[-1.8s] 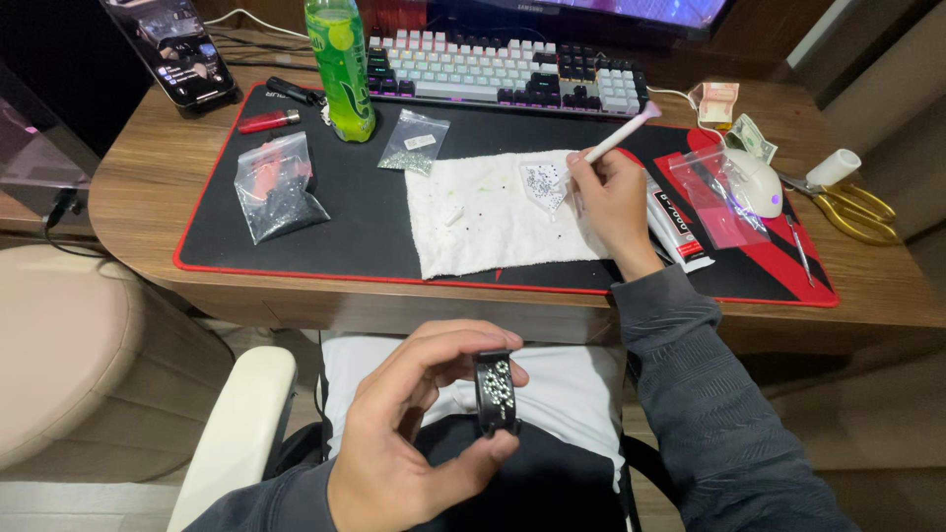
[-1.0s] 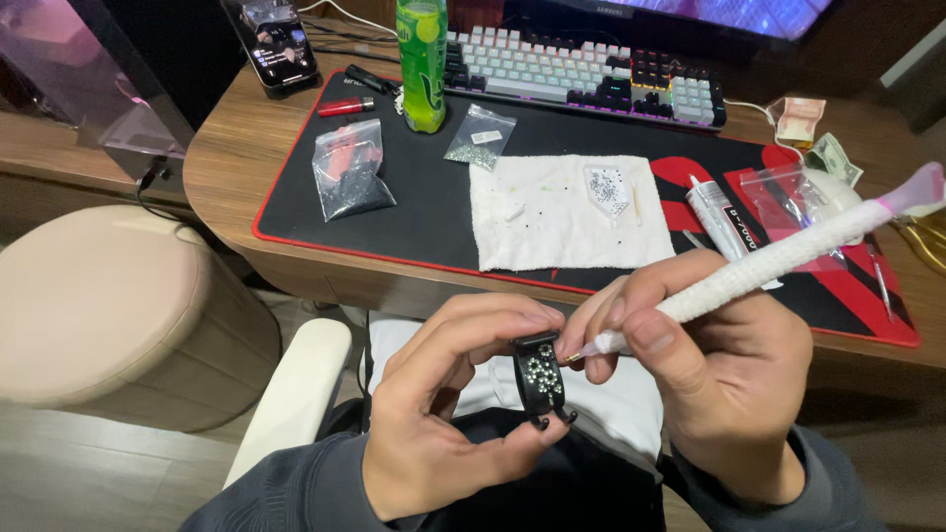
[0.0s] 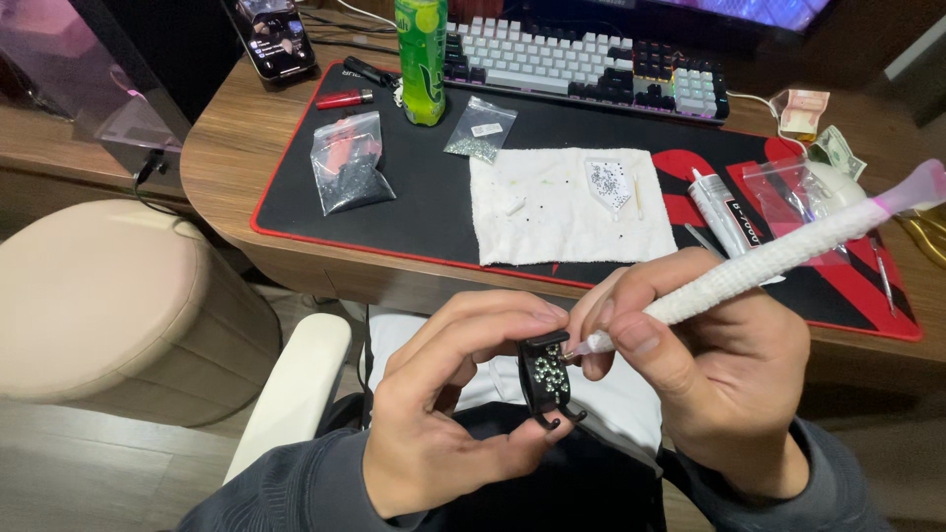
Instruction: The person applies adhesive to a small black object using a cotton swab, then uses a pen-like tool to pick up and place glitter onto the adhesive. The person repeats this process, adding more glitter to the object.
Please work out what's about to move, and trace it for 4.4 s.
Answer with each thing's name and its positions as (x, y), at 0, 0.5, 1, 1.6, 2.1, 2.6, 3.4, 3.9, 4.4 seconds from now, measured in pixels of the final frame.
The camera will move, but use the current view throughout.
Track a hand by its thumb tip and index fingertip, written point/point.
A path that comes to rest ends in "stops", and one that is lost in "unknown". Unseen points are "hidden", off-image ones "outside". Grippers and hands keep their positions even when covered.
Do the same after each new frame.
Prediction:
black rhinestone hair clip: (547, 377) (548, 377) (543, 378) (544, 381) (555, 383) (564, 389) (569, 386) (570, 387) (567, 380)
white pen-like picker tool: (761, 265) (759, 263) (760, 256) (786, 230) (712, 153) (684, 145) (671, 149) (668, 149) (695, 140)
left hand: (567, 419)/(545, 326) (565, 420)/(548, 326) (564, 421)/(544, 323) (561, 428)/(548, 329) (568, 423)/(558, 333) (579, 428)/(570, 340) stops
right hand: (627, 319)/(616, 321) (620, 324)/(612, 323) (638, 305)/(622, 312) (690, 263)/(659, 279) (667, 156)/(667, 162) (639, 158)/(637, 167) (627, 164)/(625, 168) (625, 165)/(621, 171) (652, 148)/(645, 155)

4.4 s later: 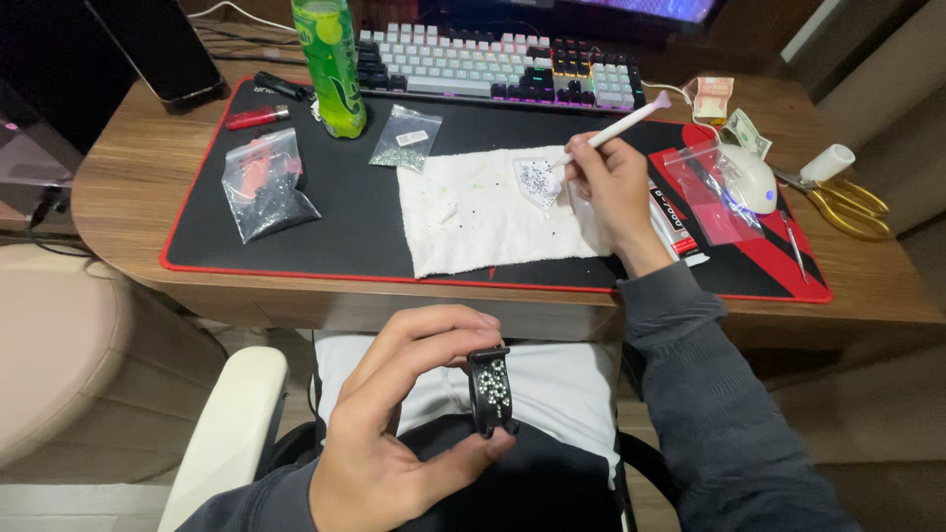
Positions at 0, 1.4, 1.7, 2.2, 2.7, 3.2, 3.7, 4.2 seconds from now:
black rhinestone hair clip: (491, 389) (452, 374) (453, 373) (454, 374) (453, 378) stops
white pen-like picker tool: (613, 130) (634, 241) (633, 245) (633, 243) (629, 243) (629, 238) (628, 257) (632, 258)
left hand: (508, 426)/(491, 342) (477, 413)/(449, 323) (479, 414)/(448, 321) (479, 411)/(449, 322) (478, 419)/(449, 322) (477, 425)/(450, 324) (467, 428)/(442, 320) (469, 432)/(447, 324)
right hand: (575, 141)/(569, 148) (526, 308)/(516, 306) (524, 315)/(512, 308) (522, 318)/(512, 310) (531, 309)/(517, 304) (543, 296)/(528, 293) (532, 319)/(520, 304) (537, 319)/(524, 305)

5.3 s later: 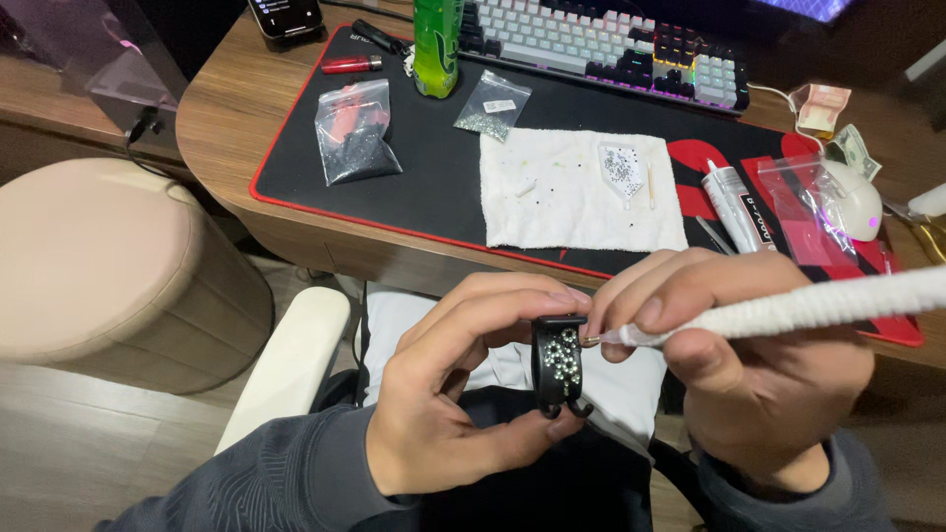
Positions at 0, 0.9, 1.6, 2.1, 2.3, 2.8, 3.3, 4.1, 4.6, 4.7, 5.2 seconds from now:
white pen-like picker tool: (798, 310) (797, 335) (798, 331) (798, 330) (797, 330) (799, 337) (808, 324) (778, 122) (703, 130) stops
left hand: (579, 412)/(562, 304) (577, 408)/(564, 306) (580, 409)/(563, 307) (578, 407)/(563, 306) (576, 408)/(564, 306) (578, 410)/(565, 307) (578, 409)/(564, 306) (569, 388)/(559, 297) (578, 395)/(567, 304) stops
right hand: (684, 340)/(646, 313) (662, 348)/(638, 321) (660, 343)/(637, 321) (657, 343)/(635, 322) (661, 343)/(638, 321) (660, 349)/(637, 326) (663, 345)/(639, 319) (724, 118)/(726, 124) (661, 135)/(661, 146) (659, 139)/(658, 150) (653, 142)/(652, 152)

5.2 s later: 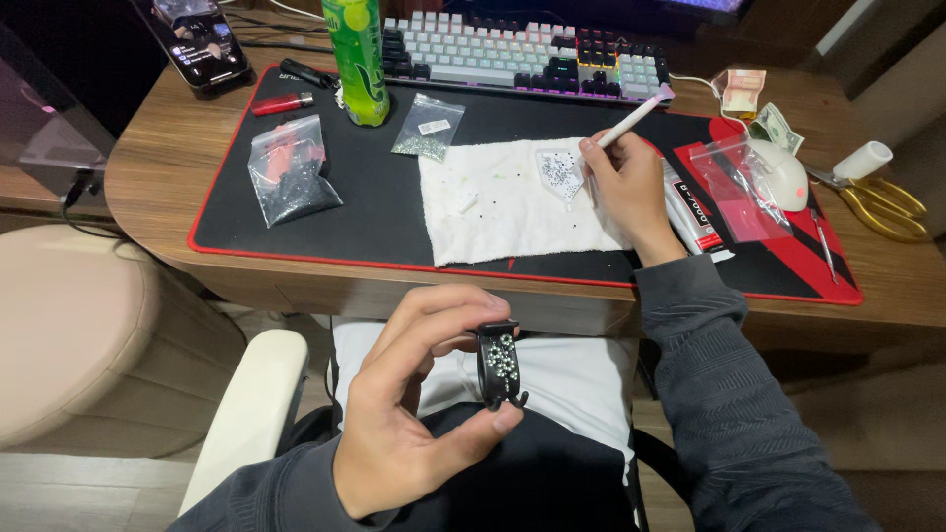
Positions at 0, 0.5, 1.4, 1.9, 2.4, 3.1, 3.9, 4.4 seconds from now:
black rhinestone hair clip: (500, 364) (500, 363) (472, 345) (464, 355) (464, 354) (464, 357) stops
white pen-like picker tool: (624, 126) (620, 128) (678, 102) (678, 255) (671, 262) (668, 267) (652, 246) (657, 252)
left hand: (513, 405)/(495, 320) (514, 407)/(495, 318) (492, 388)/(472, 296) (488, 402)/(458, 304) (489, 395)/(459, 302) (489, 398)/(458, 305) (493, 402)/(463, 310) (492, 400)/(464, 311)
right hand: (586, 141)/(587, 150) (583, 143)/(585, 150) (610, 129)/(606, 139) (558, 320)/(548, 312) (555, 326)/(546, 311) (556, 325)/(549, 307) (549, 298)/(546, 299) (545, 308)/(541, 303)

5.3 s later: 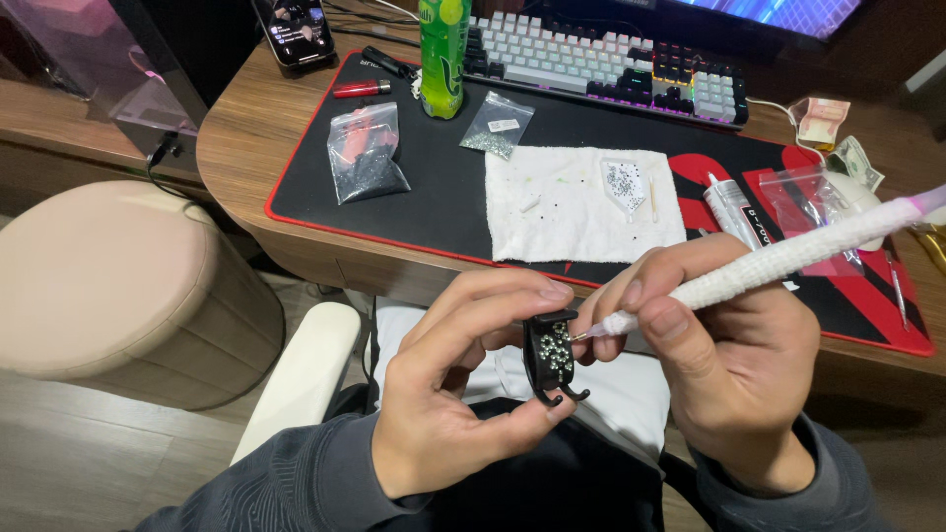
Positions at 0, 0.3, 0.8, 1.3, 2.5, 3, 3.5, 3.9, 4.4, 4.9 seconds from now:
black rhinestone hair clip: (551, 355) (553, 355) (553, 356) (552, 357) (561, 389) stops
white pen-like picker tool: (772, 265) (773, 268) (773, 271) (770, 272) (790, 347) (788, 339) (782, 335) stops
left hand: (572, 397)/(554, 305) (571, 397)/(556, 304) (570, 396)/(554, 306) (573, 401)/(556, 304) (576, 435)/(572, 328) (575, 434)/(574, 329) (576, 437)/(573, 333) stops
right hand: (651, 301)/(637, 300) (645, 304)/(635, 305) (643, 309)/(636, 307) (646, 313)/(636, 307) (684, 370)/(654, 359) (684, 365)/(654, 354) (692, 358)/(658, 354) stops

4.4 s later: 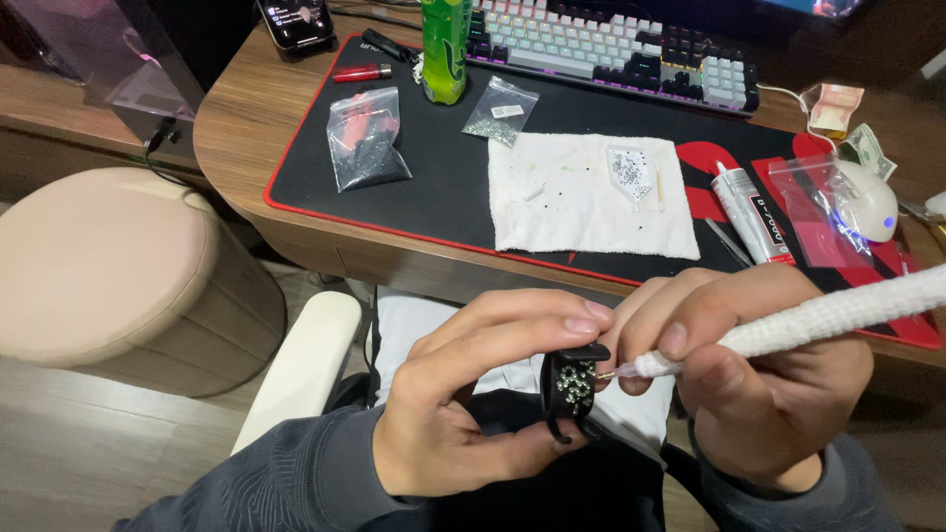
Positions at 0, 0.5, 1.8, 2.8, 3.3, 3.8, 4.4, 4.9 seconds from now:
black rhinestone hair clip: (572, 389) (572, 387) (571, 384) (570, 384) (570, 384) (570, 385) (568, 375) (564, 345)
white pen-like picker tool: (798, 325) (799, 325) (799, 317) (795, 308) (795, 310) (794, 310) (804, 232) (817, 134)
left hand: (582, 428)/(585, 331) (581, 428)/(584, 332) (582, 425)/(583, 329) (583, 426)/(584, 325) (584, 426)/(583, 326) (582, 428)/(583, 327) (585, 425)/(578, 316) (581, 389)/(572, 297)
right hand: (711, 354)/(670, 348) (708, 353)/(669, 346) (693, 350)/(665, 348) (695, 345)/(663, 333) (688, 348)/(660, 338) (693, 351)/(659, 339) (745, 260)/(708, 279) (756, 135)/(734, 162)

